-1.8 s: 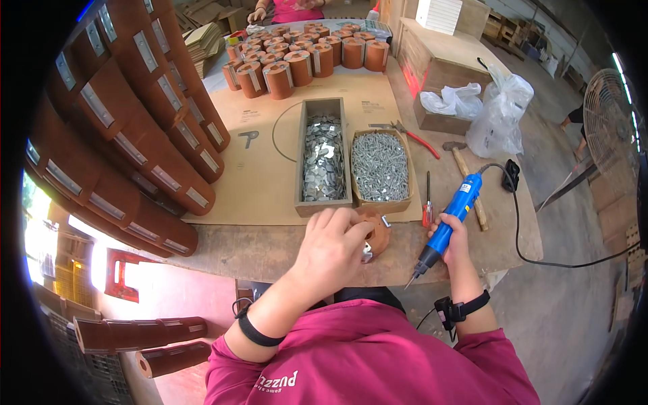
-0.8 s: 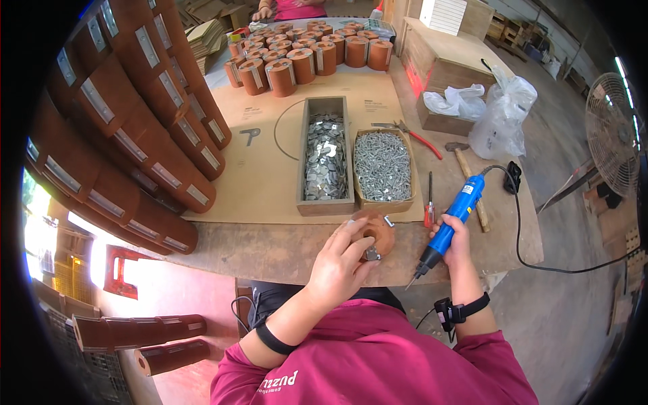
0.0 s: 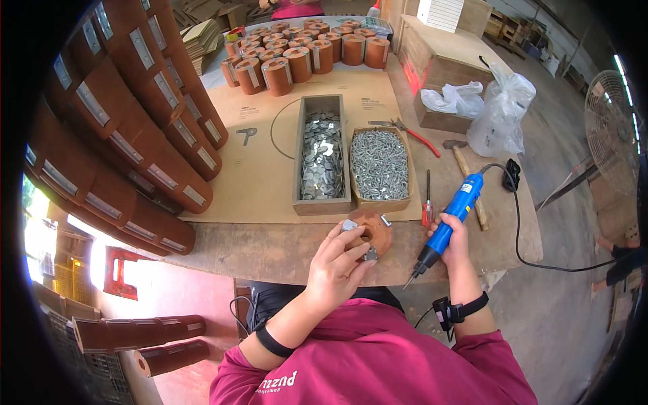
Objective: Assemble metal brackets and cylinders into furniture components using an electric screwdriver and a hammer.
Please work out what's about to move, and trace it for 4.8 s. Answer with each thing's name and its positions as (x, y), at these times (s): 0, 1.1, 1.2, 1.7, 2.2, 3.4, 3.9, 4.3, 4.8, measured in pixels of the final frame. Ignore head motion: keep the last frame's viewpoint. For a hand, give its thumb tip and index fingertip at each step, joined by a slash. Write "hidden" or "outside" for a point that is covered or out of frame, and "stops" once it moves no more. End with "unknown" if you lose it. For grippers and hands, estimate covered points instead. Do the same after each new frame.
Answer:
blue electric screwdriver: (452, 220) (450, 220) (451, 220) (451, 220) (452, 220) (546, 257) (544, 259) (525, 221) (492, 173)
left hand: (368, 263)/(368, 246) (375, 174)/(374, 161) (379, 182)/(378, 169) (376, 184)/(375, 177) (367, 181)/(368, 176) (369, 275)/(373, 261) (369, 274)/(375, 267) (373, 266)/(377, 253) (364, 263)/(374, 242)
right hand: (443, 215)/(443, 210) (441, 217)/(442, 212) (440, 216)/(440, 211) (442, 215)/(442, 211) (442, 215)/(442, 210) (561, 269)/(574, 175) (542, 277)/(565, 178) (474, 242)/(509, 151) (401, 208)/(439, 143)

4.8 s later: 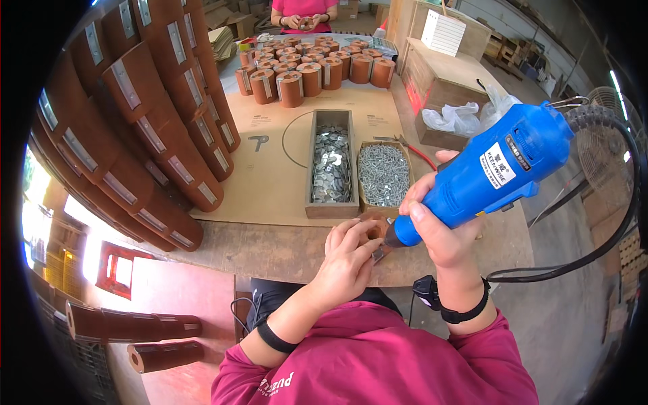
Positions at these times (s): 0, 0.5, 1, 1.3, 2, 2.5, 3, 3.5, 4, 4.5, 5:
blue electric screwdriver: (484, 174) (461, 160) (440, 144) (437, 141) (493, 191) (454, 233) (453, 230) stops
small metal bracket plate: (378, 254) (376, 252) (376, 252) (377, 252) (367, 254) (362, 244) (356, 235) (351, 225) stops
small metal bracket plate: hidden hidden hidden hidden hidden hidden hidden hidden (340, 188) (371, 252) (367, 253)
left hand: (369, 262)/(380, 242) (376, 264)/(380, 240) (387, 257)/(378, 234) (387, 255)/(377, 237) (376, 257)/(367, 236) (369, 257)/(356, 239) (371, 261)/(368, 236) (324, 183)/(325, 176) (346, 187)/(349, 181) (363, 263)/(371, 249) (363, 263)/(365, 243)
right hand: (410, 203)/(442, 151) (386, 210)/(410, 156) (379, 200)/(397, 153) (378, 199)/(395, 154) (468, 199)/(476, 160) (451, 222)/(452, 218) stops

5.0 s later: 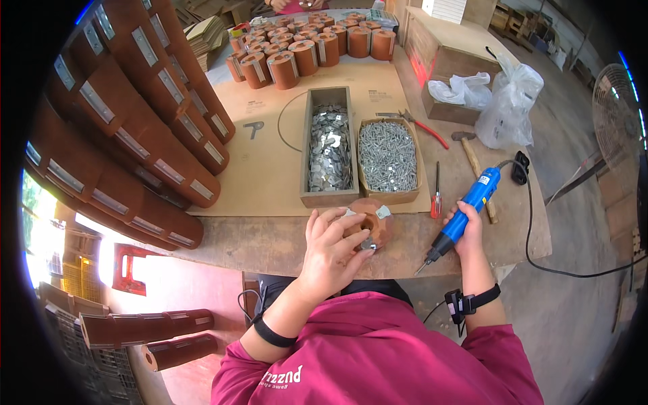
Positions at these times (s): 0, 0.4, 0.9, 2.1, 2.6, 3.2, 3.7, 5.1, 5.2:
blue electric screwdriver: (467, 212) (467, 212) (468, 212) (467, 213) (469, 212) (457, 210) (452, 209) (537, 202) (537, 201)
left hand: (365, 255)/(367, 235) (368, 256)/(367, 235) (367, 256)/(367, 236) (366, 255)/(367, 238) (372, 211)/(368, 173) (369, 177)/(363, 171) (374, 173)/(369, 162) (372, 259)/(372, 242) (371, 258)/(371, 241)
right hand: (461, 203)/(459, 200) (461, 203)/(459, 200) (461, 203)/(460, 200) (461, 203)/(460, 201) (464, 203)/(462, 200) (447, 203)/(451, 202) (444, 201)/(447, 200) (489, 229)/(515, 168) (488, 229)/(514, 168)

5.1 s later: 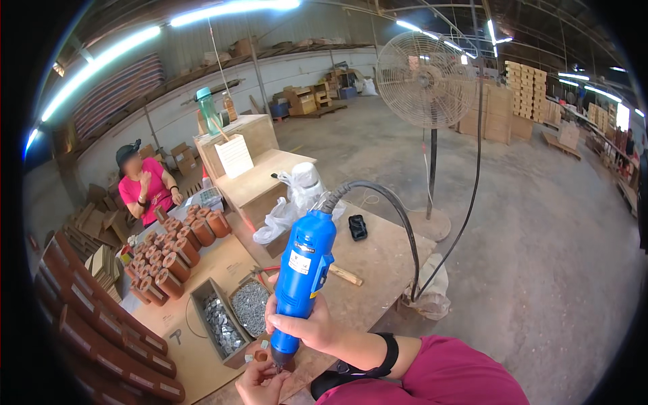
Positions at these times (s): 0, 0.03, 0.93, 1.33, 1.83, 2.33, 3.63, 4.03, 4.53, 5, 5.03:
blue electric screwdriver: (301, 278) (300, 278) (216, 312) (176, 329) (181, 327) (177, 328) (173, 322) (194, 309) (302, 281) (297, 289) (292, 289)
left hand: (283, 372)/(273, 364) (282, 372)/(272, 364) (289, 376)/(276, 367) (271, 374)/(262, 362) (270, 371)/(261, 357) (273, 371)/(260, 359) (291, 364)/(274, 359) (294, 365)/(273, 357) (288, 369)/(271, 357) (287, 370)/(251, 351) (288, 369)/(251, 351)
right hand: (272, 321)/(272, 277) (271, 321)/(271, 278) (252, 345)/(243, 295) (225, 346)/(213, 301) (227, 344)/(213, 305) (225, 345)/(214, 316) (223, 343)/(209, 312) (242, 310)/(234, 273) (318, 283)/(321, 266) (319, 297)/(319, 271) (314, 302)/(312, 276)

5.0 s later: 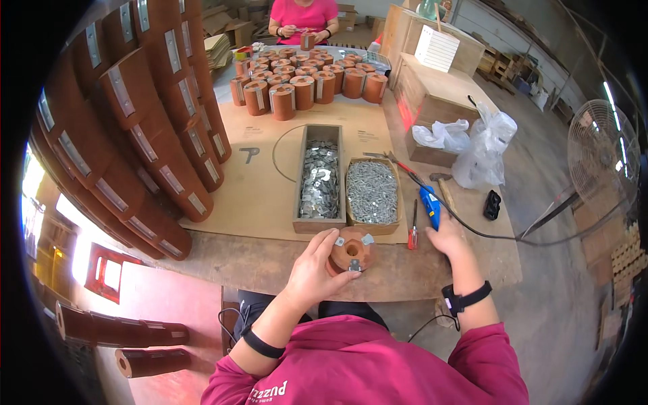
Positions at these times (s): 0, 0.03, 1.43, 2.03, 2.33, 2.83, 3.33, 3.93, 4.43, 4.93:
brown wooden cylinder: (350, 252) (351, 252) (355, 253) (361, 262) (362, 262) (361, 265) (362, 264) (360, 264) (346, 264) (352, 264)
red-handled screwdriver: (413, 232) (413, 232) (429, 229) (405, 260) (401, 261) (397, 256) (400, 254) (392, 262) (428, 258) (396, 264)
small metal bracket plate: (339, 241) (339, 241) (338, 247) hidden hidden hidden hidden hidden (336, 248) (362, 251)
small metal bracket plate: (354, 265) (354, 265) (355, 267) (366, 283) (366, 281) (367, 282) (365, 282) (366, 283) (352, 270) (337, 256)
left hand: (354, 277)/(337, 231) (354, 276)/(337, 231) (358, 277)/(355, 259) (365, 287)/(363, 268) (367, 288)/(363, 268) (367, 290)/(363, 271) (367, 285)/(364, 270) (370, 285)/(366, 267) (346, 290)/(346, 266) (354, 291)/(353, 269)
right hand: (424, 230)/(441, 209) (418, 231)/(434, 208) (422, 237)/(428, 224) (426, 228)/(414, 240) (414, 234)/(408, 244) (381, 243)/(384, 250) (396, 259)/(397, 263) (396, 249)/(397, 262) (460, 228)/(446, 243) (415, 235)/(407, 250)

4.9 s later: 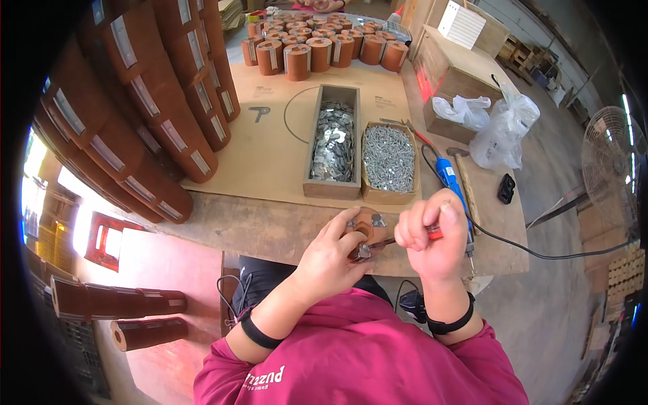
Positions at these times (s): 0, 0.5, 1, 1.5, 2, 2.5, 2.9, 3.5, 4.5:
brown wooden cylinder: (364, 233) (363, 232) (360, 234) (362, 234) (356, 237) (262, 101) (292, 80) (324, 95) (339, 219)
red-handled screwdriver: (417, 236) (393, 233) (384, 228) (464, 211) (430, 208) (425, 219) (426, 217) (428, 211) (431, 221)
left hand: (365, 262)/(366, 239) (366, 263)/(364, 240) (362, 263)/(363, 242) (363, 264)/(342, 211) (351, 264)/(331, 233) (272, 126)/(249, 103) (300, 103)/(277, 72) (315, 123)/(294, 80) (334, 234)/(313, 211)
right hand: (443, 206)/(431, 222) (407, 197)/(395, 215) (387, 211)/(393, 228) (468, 222)/(467, 213) (421, 220)/(425, 213) (416, 231)/(422, 221) (420, 225)/(426, 215) (428, 221)/(437, 209) (325, 252)/(339, 201)

